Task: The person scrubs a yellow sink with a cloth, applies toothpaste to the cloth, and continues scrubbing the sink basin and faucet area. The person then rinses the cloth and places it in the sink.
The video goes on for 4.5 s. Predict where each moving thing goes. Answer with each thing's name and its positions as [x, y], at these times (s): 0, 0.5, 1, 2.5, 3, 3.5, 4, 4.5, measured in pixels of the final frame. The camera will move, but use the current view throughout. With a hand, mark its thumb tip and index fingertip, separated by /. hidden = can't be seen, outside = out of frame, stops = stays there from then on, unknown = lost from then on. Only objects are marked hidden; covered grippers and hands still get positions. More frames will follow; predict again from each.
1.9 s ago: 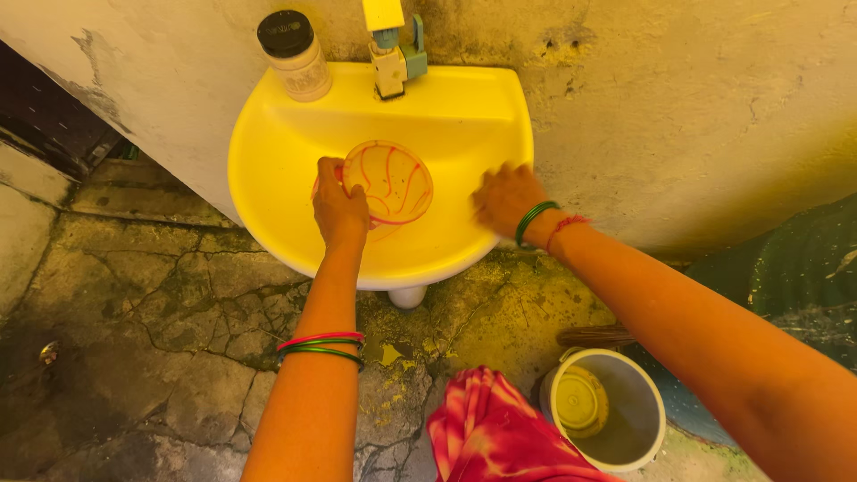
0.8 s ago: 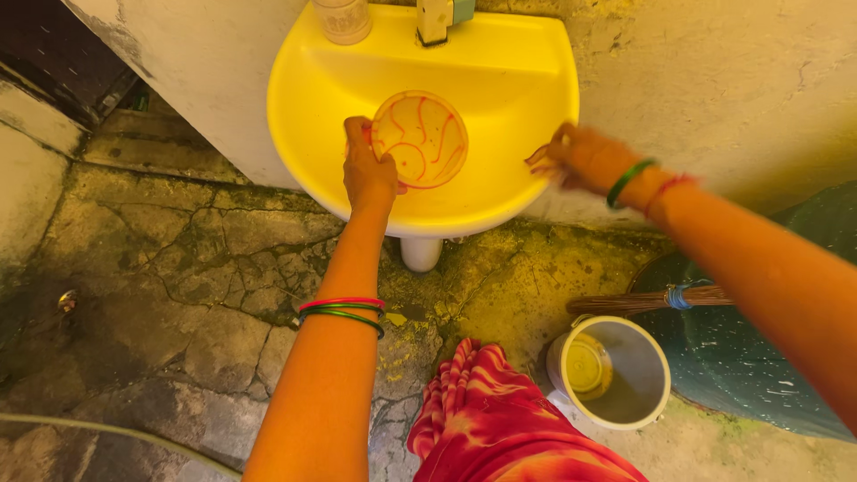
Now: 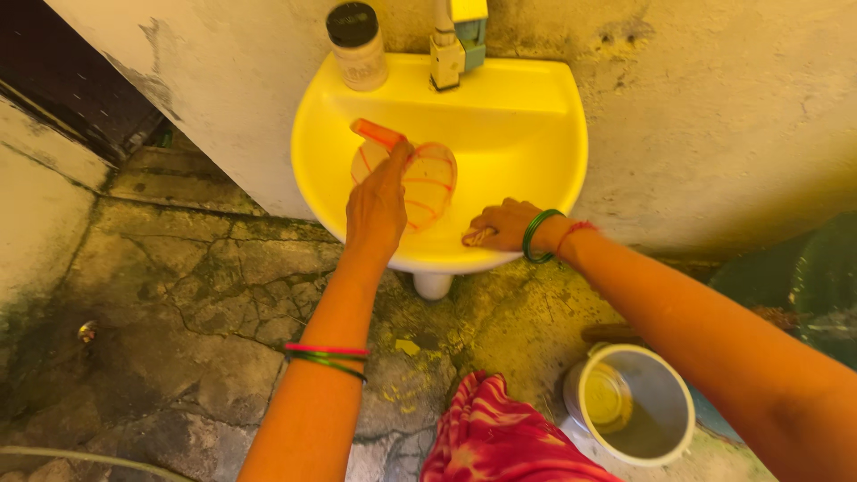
translucent plastic mug with red stripes: [410, 182] [365, 156] [364, 143] [405, 141] [427, 142] stops
small beige cloth: [478, 237] [430, 239] [419, 237] [447, 140] [443, 226] [343, 172] [445, 229] [501, 224]
left hand: [397, 183]/[404, 140] [340, 172]/[322, 134] [342, 162]/[316, 135] [356, 188]/[355, 171] [338, 187]/[329, 174] [308, 189]/[305, 149] [323, 187]/[319, 152] [397, 195]/[388, 163]
right hand: [480, 240]/[470, 232] [441, 252]/[428, 234] [435, 251]/[409, 243] [439, 164]/[446, 141] [445, 239]/[445, 218] [367, 226]/[361, 217] [451, 217]/[443, 212] [498, 233]/[482, 228]

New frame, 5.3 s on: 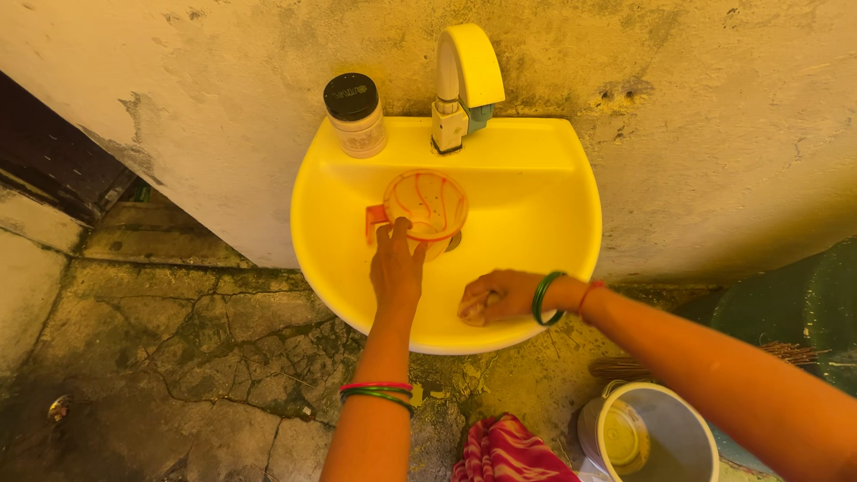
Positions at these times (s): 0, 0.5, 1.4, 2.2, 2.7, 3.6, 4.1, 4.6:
translucent plastic mug with red stripes: [424, 212] [440, 224] [442, 220] [443, 225] [438, 225] [458, 211] stops
small beige cloth: [474, 309] [449, 218] [441, 230] [435, 222] [435, 191] [459, 161] [481, 143] [532, 179]
left hand: [423, 246]/[407, 224] [410, 245]/[405, 212] [433, 262]/[421, 236] [437, 264]/[420, 226] [438, 261]/[416, 231] [474, 220]/[408, 173] [471, 211]/[410, 160] [468, 218]/[409, 158]
right hand: [481, 317]/[466, 310] [470, 218]/[464, 181] [455, 220]/[443, 215] [432, 227]/[426, 212] [418, 187]/[432, 213] [480, 170]/[465, 154] [485, 147]/[484, 131] [540, 184]/[536, 185]

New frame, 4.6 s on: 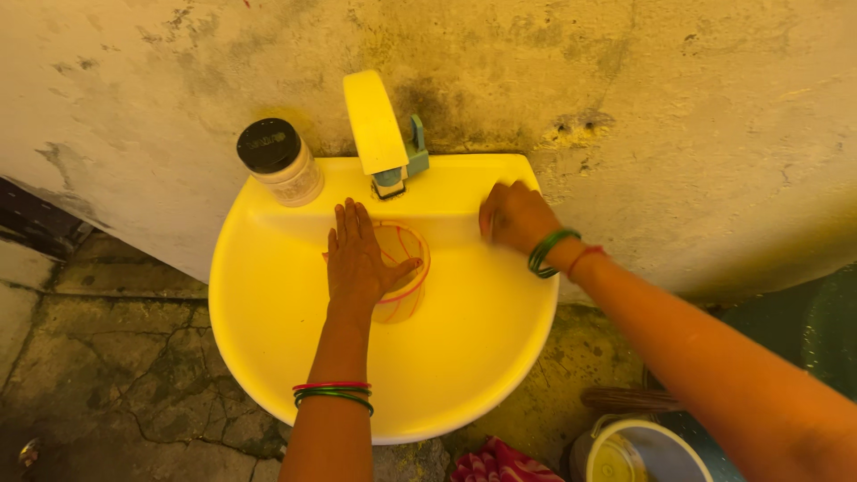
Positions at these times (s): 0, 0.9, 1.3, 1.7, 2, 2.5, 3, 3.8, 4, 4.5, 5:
translucent plastic mug with red stripes: [395, 270] [401, 278] [402, 280] [400, 282] [397, 279] [385, 275] [331, 298] [308, 295] [319, 294] stops
small beige cloth: [489, 221] [457, 209] [488, 186] [511, 245] [461, 208] [502, 233] [388, 214] [344, 204] [345, 228] [263, 244] [243, 224]
left hand: [418, 265]/[354, 203] [405, 264]/[356, 206] [394, 263]/[355, 208] [389, 260]/[358, 209] [385, 261]/[361, 211] [367, 260]/[363, 215] [323, 282]/[332, 241] [326, 272]/[328, 246] [349, 280]/[345, 261] [257, 279]/[249, 252] [243, 290]/[216, 246]
right hand: [497, 227]/[492, 228] [487, 219]/[456, 198] [510, 199]/[493, 175] [537, 255]/[517, 233] [472, 225]/[455, 196] [499, 244]/[496, 242] [398, 227]/[388, 204] [353, 215]/[349, 197] [354, 233]/[340, 214] [265, 246]/[261, 229] [271, 242]/[244, 208]

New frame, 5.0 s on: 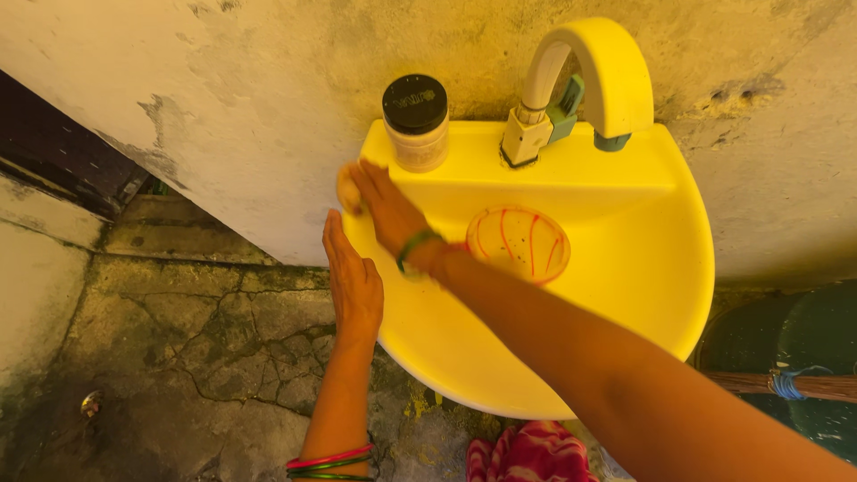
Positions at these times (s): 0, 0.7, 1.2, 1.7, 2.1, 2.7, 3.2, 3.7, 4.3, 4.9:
translucent plastic mug with red stripes: [517, 249] [517, 249] [517, 249] [549, 267] [558, 263] [599, 257] [595, 257] [568, 253] [578, 260] [578, 259]
small beige cloth: [351, 189] [359, 214] [475, 210] [590, 205] [539, 183] [573, 165] [613, 159] [620, 257] [562, 154] [638, 151]
left hand: [360, 260]/[334, 211] [366, 231]/[339, 208] [470, 237]/[440, 208] [481, 244]/[471, 224] [472, 239]/[470, 202] [515, 225]/[488, 186] [539, 218]/[510, 174] [556, 221]/[528, 176] [533, 213]/[500, 168] [553, 215]/[500, 169]
right hand: [377, 210]/[354, 171] [363, 227]/[362, 222] [466, 218]/[461, 217] [594, 174]/[599, 169] [551, 194]/[549, 160] [558, 181]/[577, 130] [616, 194]/[636, 143] [641, 261]/[648, 247] [540, 202]/[541, 163] [606, 182]/[625, 141]

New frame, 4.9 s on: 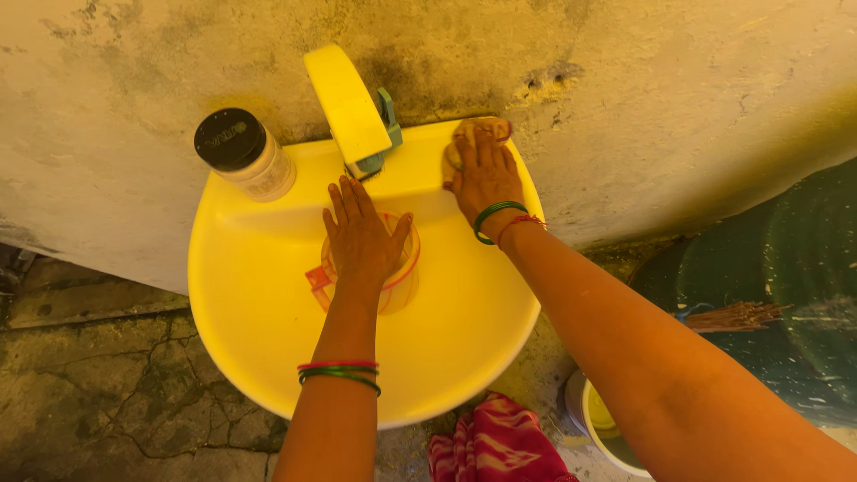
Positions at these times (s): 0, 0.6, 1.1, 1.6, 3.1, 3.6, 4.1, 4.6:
translucent plastic mug with red stripes: [375, 261] [363, 246] [368, 259] [364, 252] [362, 237] [379, 244] stops
small beige cloth: [474, 145] [486, 244] [454, 212] [437, 261] [444, 228] [392, 228] [370, 250] hidden
left hand: [407, 216]/[351, 182] [408, 234]/[360, 201] [402, 244]/[362, 213] [399, 239]/[359, 210] [394, 231]/[357, 202] [358, 234]/[333, 202] [351, 246]/[333, 207] [396, 231]/[373, 183]
right hand: [453, 177]/[461, 137] [473, 266]/[486, 230] [469, 228]/[444, 188] [456, 254]/[445, 242] [476, 241]/[474, 226] [409, 206]/[401, 205] [378, 248]/[377, 234] [416, 214]/[403, 192]

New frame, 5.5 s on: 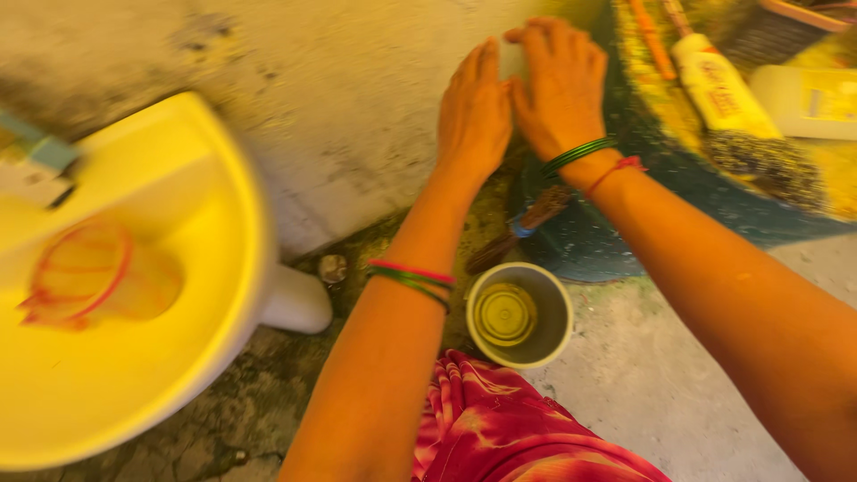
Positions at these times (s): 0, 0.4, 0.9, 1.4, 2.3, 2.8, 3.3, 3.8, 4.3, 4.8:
small beige cloth: hidden hidden hidden hidden hidden hidden hidden hidden [145, 246] [127, 260]
white toothpaste tube: [723, 91] [723, 91] [723, 91] [706, 93] [517, 30] [110, 196] [43, 326] [24, 336] outside outside
left hand: [506, 81]/[489, 35] [642, 88]/[642, 45] [618, 104]/[618, 67] [647, 103]/[661, 54] [444, 12]/outside [128, 162]/[103, 163] outside outside outside outside
right hand: [517, 82]/[513, 37] [661, 100]/[663, 79] [662, 103]/[672, 81] [680, 120]/[708, 70] [484, 46]/[484, 18] [158, 195]/[141, 168] [145, 276]/[152, 272] [178, 277]/[191, 268] [115, 253]/[123, 239] [115, 264]/[126, 262]

